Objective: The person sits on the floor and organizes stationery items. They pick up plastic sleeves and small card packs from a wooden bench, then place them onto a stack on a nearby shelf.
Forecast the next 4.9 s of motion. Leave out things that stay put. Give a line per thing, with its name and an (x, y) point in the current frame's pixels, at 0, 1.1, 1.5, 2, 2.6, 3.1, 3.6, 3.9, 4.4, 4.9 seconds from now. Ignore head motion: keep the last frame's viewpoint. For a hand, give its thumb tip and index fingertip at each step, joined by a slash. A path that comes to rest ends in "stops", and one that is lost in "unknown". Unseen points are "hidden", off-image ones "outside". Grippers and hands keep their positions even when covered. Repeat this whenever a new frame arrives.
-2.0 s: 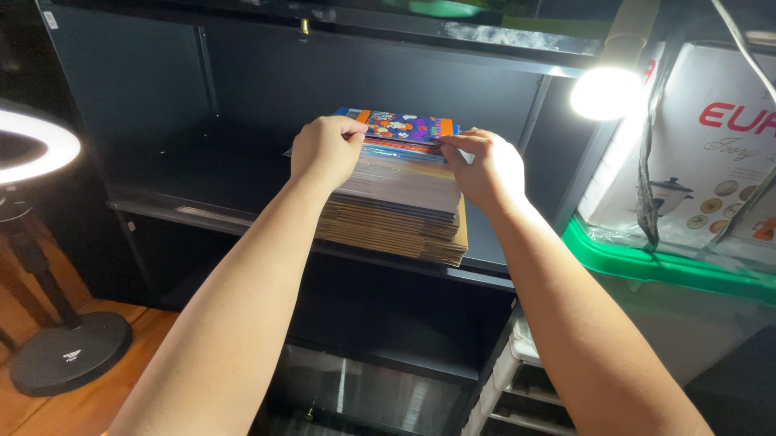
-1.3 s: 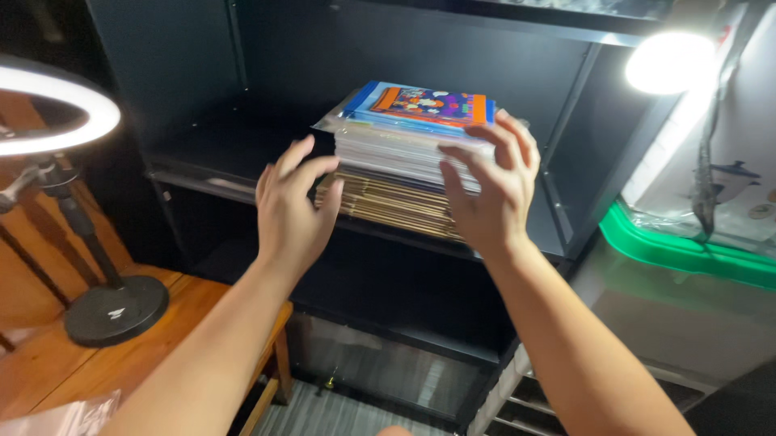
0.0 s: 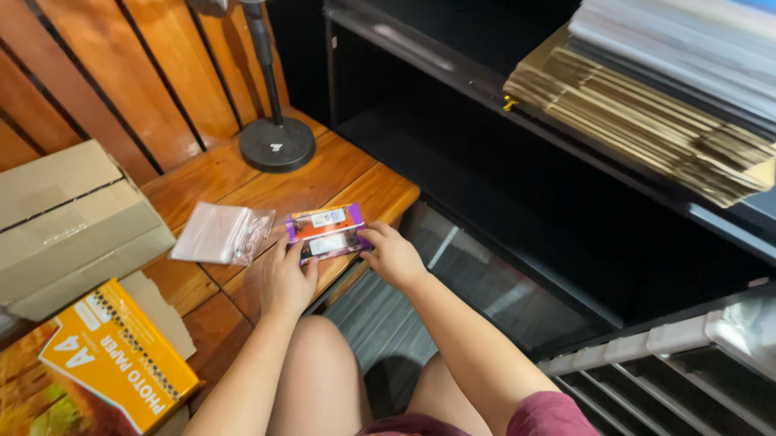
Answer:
right hand: (361, 255)/(359, 233) (357, 247)/(357, 229) (361, 240)/(358, 228) (363, 240)/(359, 228) (370, 237)/(366, 221) (401, 279)/(409, 263) (387, 427)/(393, 412) (396, 272)/(401, 277) (367, 237)/(368, 228) (360, 243)/(360, 227)

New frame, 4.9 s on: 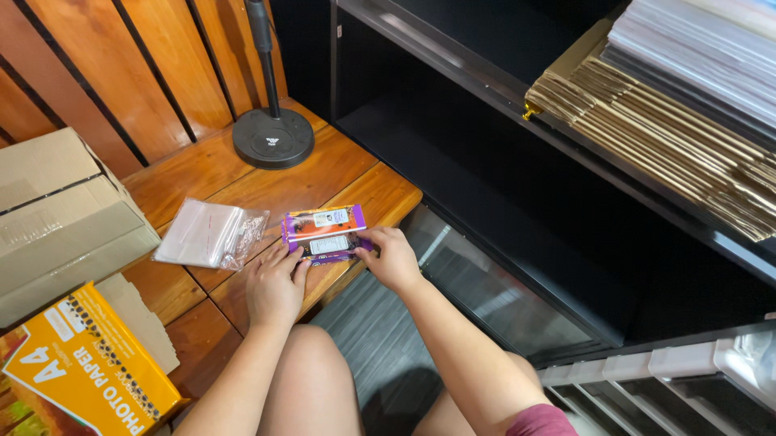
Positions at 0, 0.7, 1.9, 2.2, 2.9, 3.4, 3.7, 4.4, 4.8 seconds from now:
red and black card pack with purple ends: (325, 233) (326, 232) (322, 231) (322, 229) (327, 207) (454, 62) outside outside outside
left hand: (309, 261)/(302, 248) (308, 260)/(302, 249) (305, 260)/(301, 248) (304, 260)/(301, 249) (301, 238)/(299, 224) (387, 114)/(393, 94) (543, 5)/outside outside outside
right hand: (357, 250)/(358, 233) (362, 245)/(362, 235) (356, 244)/(356, 234) (357, 242)/(355, 233) (366, 221)/(364, 212) (518, 115)/(523, 97) (733, 33)/outside outside outside

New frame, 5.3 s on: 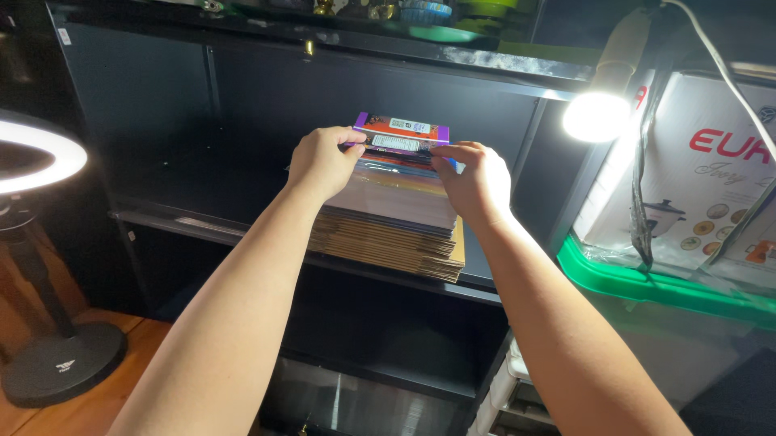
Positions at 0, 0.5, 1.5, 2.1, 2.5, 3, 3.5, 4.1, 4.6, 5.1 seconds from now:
red and black card pack with purple ends: (400, 134) (399, 143) (394, 154) stops
left hand: (357, 148)/(364, 140) (361, 151)/(369, 146) (244, 317)/(241, 295) outside outside outside outside outside stops
right hand: (436, 158)/(433, 149) (438, 163)/(433, 156) (310, 268)/(301, 266) (196, 409)/(190, 398) outside/(176, 429) outside/(187, 430) outside outside/(190, 434) stops

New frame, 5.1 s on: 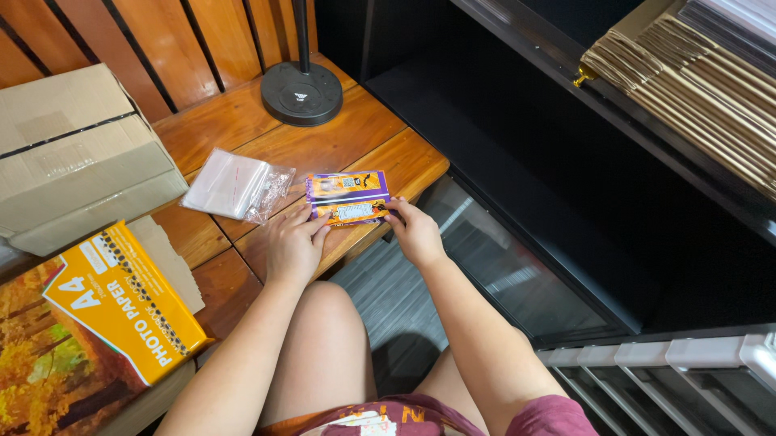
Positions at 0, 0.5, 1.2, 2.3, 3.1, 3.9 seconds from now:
yellow-orange card pack with purple ends: (348, 199) (348, 198) (349, 198) (374, 144) outside outside
left hand: (329, 227)/(328, 216) (329, 226)/(329, 215) (328, 225)/(329, 214) (335, 183)/(338, 168) outside outside
right hand: (387, 216)/(385, 206) (388, 214)/(385, 205) (386, 215)/(386, 206) (418, 164)/(416, 153) outside outside

